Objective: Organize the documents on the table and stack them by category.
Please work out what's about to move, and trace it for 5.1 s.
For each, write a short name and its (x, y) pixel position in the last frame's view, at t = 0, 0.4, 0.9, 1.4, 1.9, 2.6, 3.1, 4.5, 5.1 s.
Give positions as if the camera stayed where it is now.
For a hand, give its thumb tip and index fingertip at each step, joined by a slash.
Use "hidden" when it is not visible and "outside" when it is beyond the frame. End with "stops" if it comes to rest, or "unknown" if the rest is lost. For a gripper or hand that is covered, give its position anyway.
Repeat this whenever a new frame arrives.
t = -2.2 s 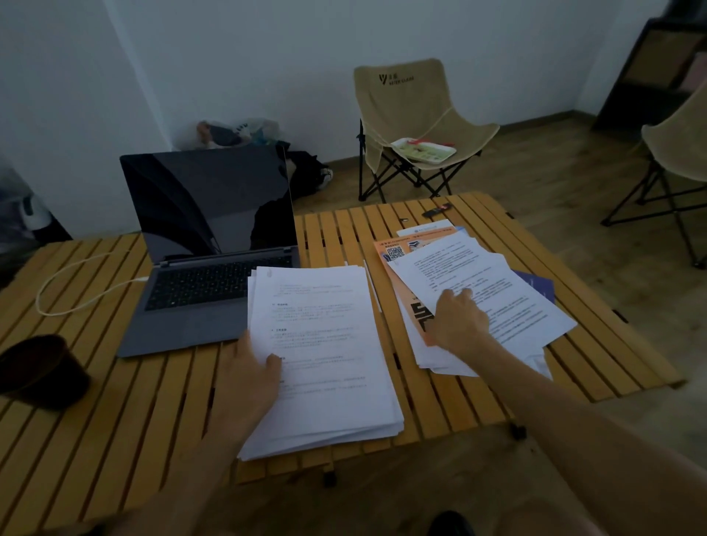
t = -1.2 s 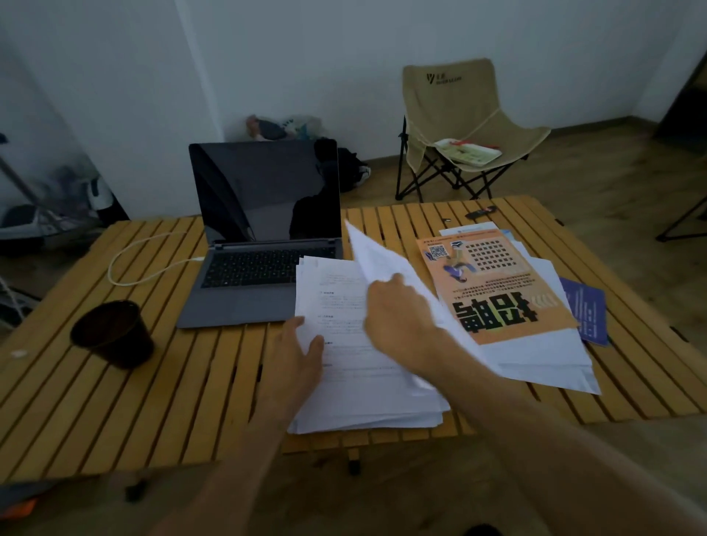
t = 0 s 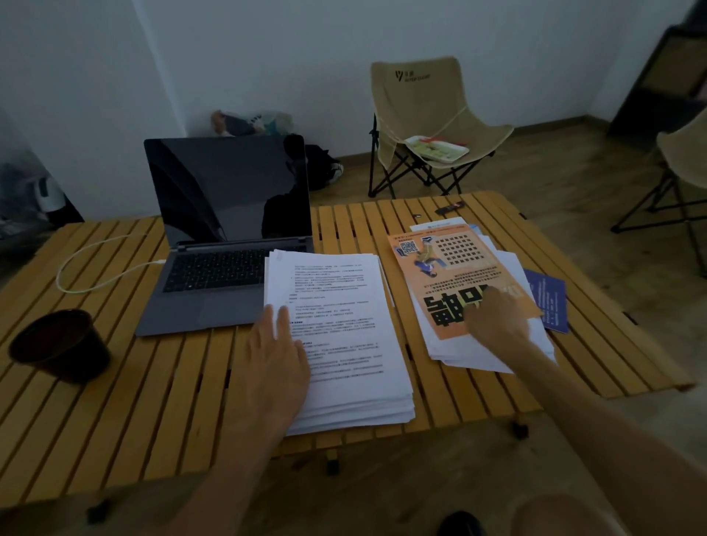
orange flyer: (458, 276) (460, 278) (471, 275) (502, 261) (468, 213) (339, 329) (341, 327) stops
white sheet with blacked-out lines: (470, 348) (470, 348) (470, 348) (470, 348) (470, 348) (470, 348) (470, 348) (505, 293) (554, 229)
left hand: (301, 338)/(282, 306) (347, 357)/(328, 317) (346, 358)/(328, 317) (349, 356)/(326, 315) (368, 242)/(375, 234) (290, 313)/(277, 303) (330, 317)/(316, 290) (452, 313)/(449, 304) (464, 239)/(468, 235)
right hand: (473, 305)/(478, 308) (486, 317)/(533, 295) (493, 317)/(543, 296) (516, 281)/(513, 285) (500, 179)/(458, 219) (383, 328)/(388, 341) (381, 317)/(393, 327) (515, 302)/(514, 300) (512, 270)/(524, 259)

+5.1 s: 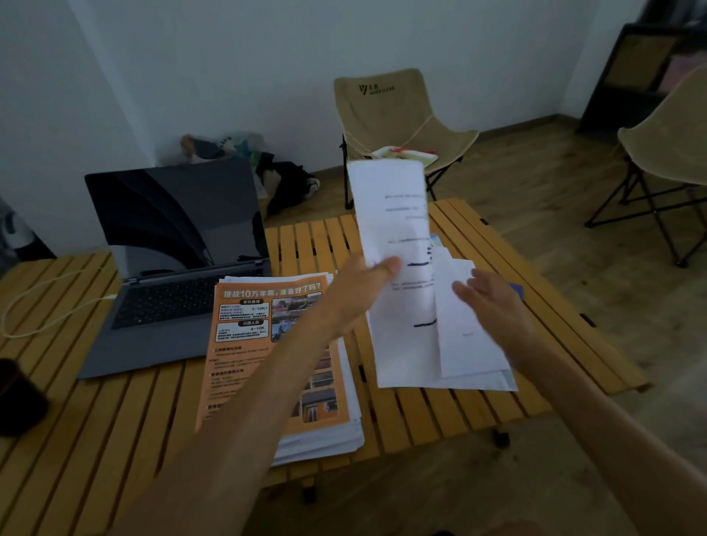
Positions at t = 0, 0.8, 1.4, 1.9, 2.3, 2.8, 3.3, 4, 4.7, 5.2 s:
white sheet with blacked-out lines: (398, 265) (423, 261) (263, 303) (269, 360) (273, 381) (273, 381) (273, 381) (273, 381) (273, 381) hidden
white sheet with handwritten table: hidden hidden (431, 298) (431, 319) (434, 319) (444, 317) (445, 297) (450, 260) (317, 302) (245, 381)
left hand: (396, 257)/(403, 252) (384, 295)/(382, 267) (335, 241)/(341, 257) (322, 341)/(333, 342) (374, 363)/(394, 333) (442, 384)/(431, 338) (389, 252)/(388, 271) (386, 182)/(379, 164) (263, 302)/(263, 286) (225, 382)/(196, 352)
right hand: (452, 284)/(469, 270) (446, 294)/(440, 276) (379, 305)/(371, 301) (450, 347)/(502, 327) (455, 344)/(517, 322) (503, 318)/(493, 308) (475, 282)/(471, 246) (507, 251)/(498, 230) (370, 294)/(371, 291) (313, 350)/(321, 352)

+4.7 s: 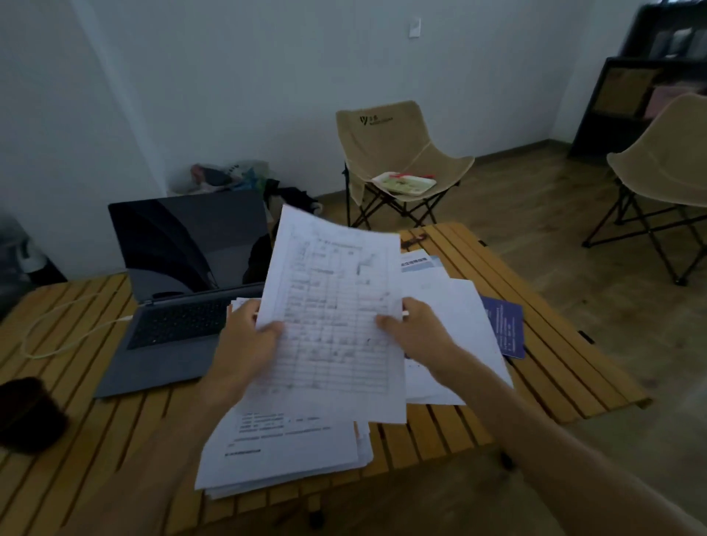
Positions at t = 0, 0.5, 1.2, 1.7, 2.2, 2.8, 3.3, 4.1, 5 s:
white sheet with handwritten table: (334, 317) (266, 392) (287, 377) (287, 377) (287, 377) (287, 377) (287, 377) (287, 377) hidden
white registration form: (458, 326) (458, 326) (434, 335) (434, 338) (445, 310) (451, 277) (463, 287) (464, 305) (292, 382)
left hand: (279, 320)/(278, 304) (240, 397)/(212, 369) (454, 391)/(433, 351) (445, 389)/(433, 368) (404, 282)/(404, 290) (410, 198)/(404, 190) (427, 295)/(426, 278) (415, 323)/(425, 296) (242, 386)/(227, 374)
right hand: (379, 312)/(380, 309) (324, 366)/(332, 368) (485, 353)/(501, 350) (478, 344)/(493, 346) (484, 325)/(502, 285) (490, 266)/(489, 257) (512, 283)/(503, 269) (489, 322)/(491, 306) (339, 364)/(349, 357)

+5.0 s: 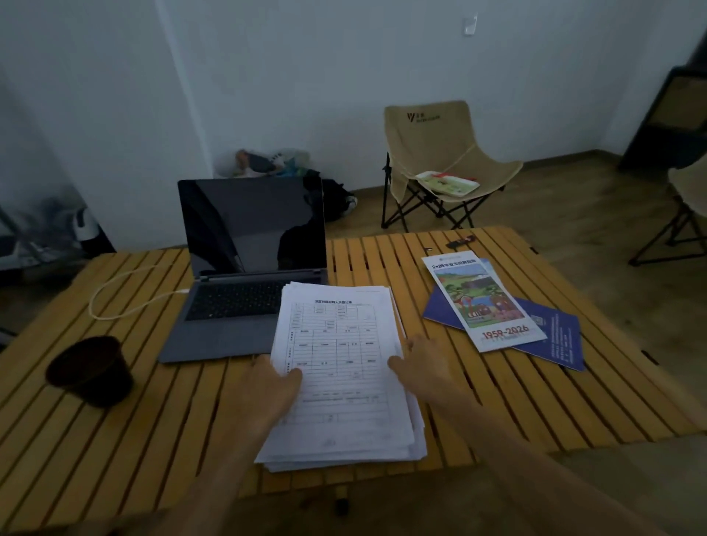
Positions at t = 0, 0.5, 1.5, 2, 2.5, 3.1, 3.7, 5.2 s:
thick stack of white documents: (345, 459) (345, 375) (350, 246) (385, 347) (374, 372) (374, 374) (381, 375) (375, 355)
left hand: (298, 368)/(283, 356) (304, 363)/(302, 353) (329, 287)/(313, 254) (285, 340)/(290, 308) (303, 375)/(301, 342) (302, 358)/(285, 324) (288, 317)/(275, 299) (325, 351)/(314, 330)
right hand: (391, 358)/(400, 352) (383, 352)/(382, 357) (440, 303)/(431, 282) (469, 331)/(467, 297) (430, 352)/(434, 317) (370, 355)/(393, 322) (403, 361)/(419, 322) (414, 344)/(420, 300)

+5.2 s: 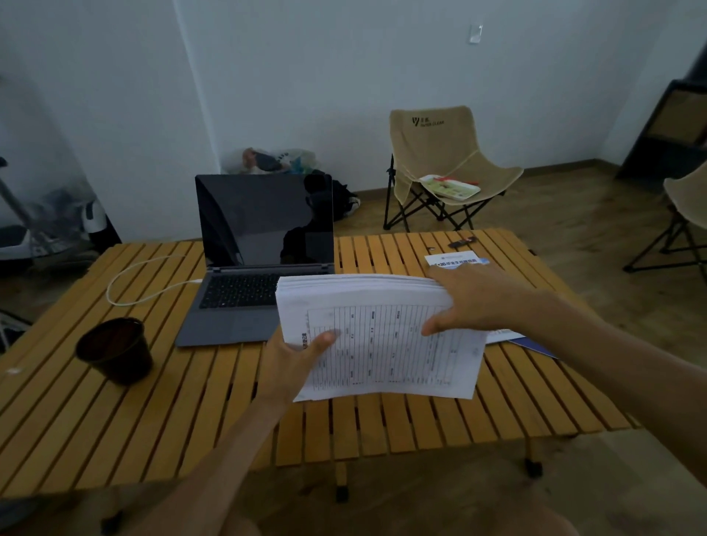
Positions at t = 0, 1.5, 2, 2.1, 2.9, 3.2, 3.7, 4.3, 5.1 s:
thick stack of white documents: (383, 339) (428, 302) (447, 316) (435, 318) (403, 308) (405, 295) (401, 295) (395, 288) (401, 336)
left hand: (337, 335)/(326, 317) (353, 297)/(350, 268) (372, 311)/(367, 284) (370, 312)/(366, 286) (369, 348)/(359, 323) (372, 343)/(353, 318) (367, 353)/(347, 324) (367, 355)/(361, 332) (366, 381)/(356, 375)
right hand: (419, 330)/(425, 291) (453, 299)/(454, 279) (402, 281)/(412, 229) (398, 281)/(413, 237) (397, 274)/(397, 250) (386, 262)/(394, 244) (373, 260)/(385, 244) (375, 255)/(388, 238) (376, 299)/(392, 290)

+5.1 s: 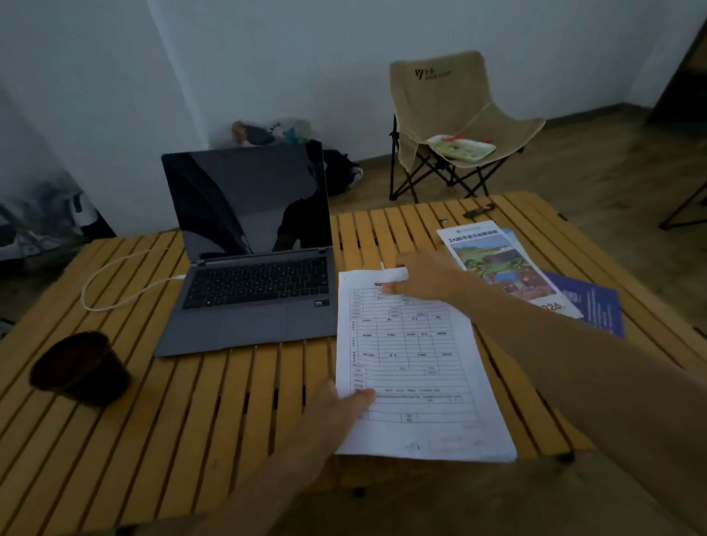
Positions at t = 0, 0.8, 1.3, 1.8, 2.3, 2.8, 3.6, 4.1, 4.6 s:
thick stack of white documents: (411, 362) (472, 375) (473, 363) stops
white brochure with colorful illustration: (503, 269) (503, 269) (496, 274) (489, 255) (387, 347) (386, 344) hidden hidden hidden
purple brochure: (588, 304) (588, 304) (588, 304) (588, 304) (538, 296) (546, 300) (377, 349) (380, 342) (380, 342)
light blue and white leaflet: (517, 243) (517, 243) (517, 243) (517, 243) (517, 243) (517, 243) (517, 243) (505, 265) (477, 270)
left hand: (374, 390)/(362, 380) (372, 343)/(369, 318) (365, 346)/(343, 325) (378, 311)/(372, 300) (365, 342)/(347, 319) (361, 344)/(350, 326) (352, 341)/(343, 338) (348, 333)/(334, 332) (339, 322)/(341, 331)
right hand: (382, 287)/(401, 275) (464, 318)/(465, 322) (515, 310)/(564, 293) (533, 288)/(526, 286) (500, 311)/(506, 303) (552, 275)/(572, 268) (409, 343)/(420, 350) (484, 290)/(530, 287) (478, 283)/(472, 276)

